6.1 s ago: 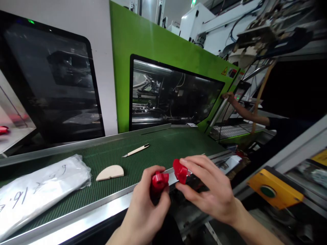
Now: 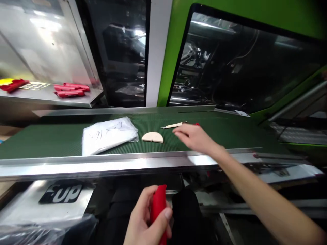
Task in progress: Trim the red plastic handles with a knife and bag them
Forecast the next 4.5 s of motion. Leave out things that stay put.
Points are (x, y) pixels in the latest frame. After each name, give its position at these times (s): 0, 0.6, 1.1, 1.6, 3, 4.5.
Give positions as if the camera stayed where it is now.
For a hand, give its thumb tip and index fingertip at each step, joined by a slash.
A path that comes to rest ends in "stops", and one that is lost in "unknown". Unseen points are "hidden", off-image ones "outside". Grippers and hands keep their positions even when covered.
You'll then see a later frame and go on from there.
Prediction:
red plastic handle: (159, 213) (138, 241) outside (153, 221) (165, 222) outside
cream-handled trimming knife: (174, 125) (177, 119) (159, 199) outside outside (166, 208)
left hand: (173, 204)/(166, 192) (147, 213)/(147, 200) (138, 224)/(151, 211) (138, 210)/(136, 202) (155, 201)/(158, 190) (156, 229)/(161, 217)
right hand: (177, 134)/(173, 135) (179, 123)/(177, 121) (169, 209)/(152, 196) outside/(166, 225) outside/(180, 237) (183, 221)/(167, 211)

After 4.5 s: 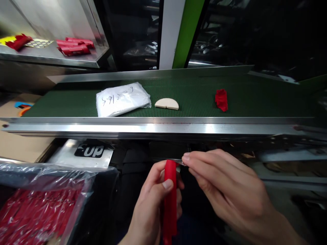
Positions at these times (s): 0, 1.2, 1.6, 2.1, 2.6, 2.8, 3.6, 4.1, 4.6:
red plastic handle: (170, 201) (166, 200) (161, 190) (156, 179) (168, 204) (170, 205) (172, 208) (175, 210) (177, 212)
cream-handled trimming knife: (182, 162) (179, 177) (176, 199) (187, 201) (187, 168) (194, 168) (196, 174) (193, 176) (198, 180)
left hand: (171, 177)/(176, 169) (164, 170)/(173, 166) (159, 161)/(171, 156) (161, 151)/(163, 147) (188, 184)/(177, 173) (190, 184)/(179, 174) (192, 191)/(184, 181) (191, 194)/(189, 183) (184, 198)/(195, 195)
right hand: (200, 174)/(185, 163) (198, 186)/(180, 176) (197, 209)/(175, 199) (209, 208)/(187, 203) (207, 180)/(189, 170) (209, 180)/(191, 170) (215, 185)/(199, 175) (213, 188)/(198, 178) (216, 188)/(202, 181)

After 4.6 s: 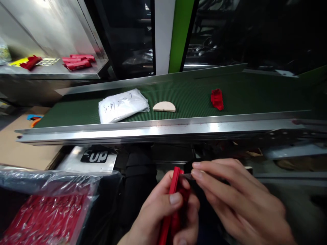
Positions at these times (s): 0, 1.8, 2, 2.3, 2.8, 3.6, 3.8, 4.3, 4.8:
red plastic handle: (170, 206) (196, 85) (193, 90) (187, 98) stops
red plastic handle: (217, 99) (217, 99) (217, 99) (219, 89) (172, 160) (166, 207) (166, 209) (168, 211) (164, 206)
cream-handled trimming knife: (190, 176) hidden hidden hidden (224, 157) (176, 171) (176, 172) (179, 174) (174, 195)
left hand: (176, 193)/(187, 189) (196, 92)/(192, 87) (206, 94)/(214, 83) (221, 95)/(226, 86) (175, 140)/(174, 139) (161, 179)/(171, 181) (161, 179)/(171, 182) (164, 181)/(173, 185) (160, 173)/(167, 179)

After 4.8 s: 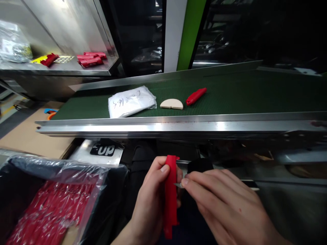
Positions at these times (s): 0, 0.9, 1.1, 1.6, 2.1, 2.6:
red plastic handle: (171, 196) (173, 196) (175, 198) stops
cream-handled trimming knife: (181, 185) (196, 164) (197, 164) (201, 165) (198, 170) (197, 170)
left hand: (168, 164)/(174, 171) (190, 176)/(180, 171) (194, 183)/(181, 175) (195, 181)/(183, 175) (188, 183)/(190, 184) (188, 188)/(189, 184)
right hand: (202, 195)/(183, 187) (218, 179)/(201, 167) (214, 178)/(196, 165) (213, 177)/(197, 167) (221, 184)/(203, 173) (217, 182)/(199, 171)

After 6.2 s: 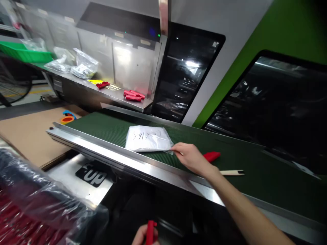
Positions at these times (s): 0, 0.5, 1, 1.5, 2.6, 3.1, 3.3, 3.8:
red plastic handle: hidden hidden (136, 221) (152, 238) outside outside outside outside
small clear plastic bag: hidden (167, 143) (163, 182) (168, 219) outside outside outside outside
right hand: (174, 153)/(172, 153) (163, 141)/(166, 143) (160, 177)/(159, 180) (171, 228)/(171, 217) outside outside outside outside

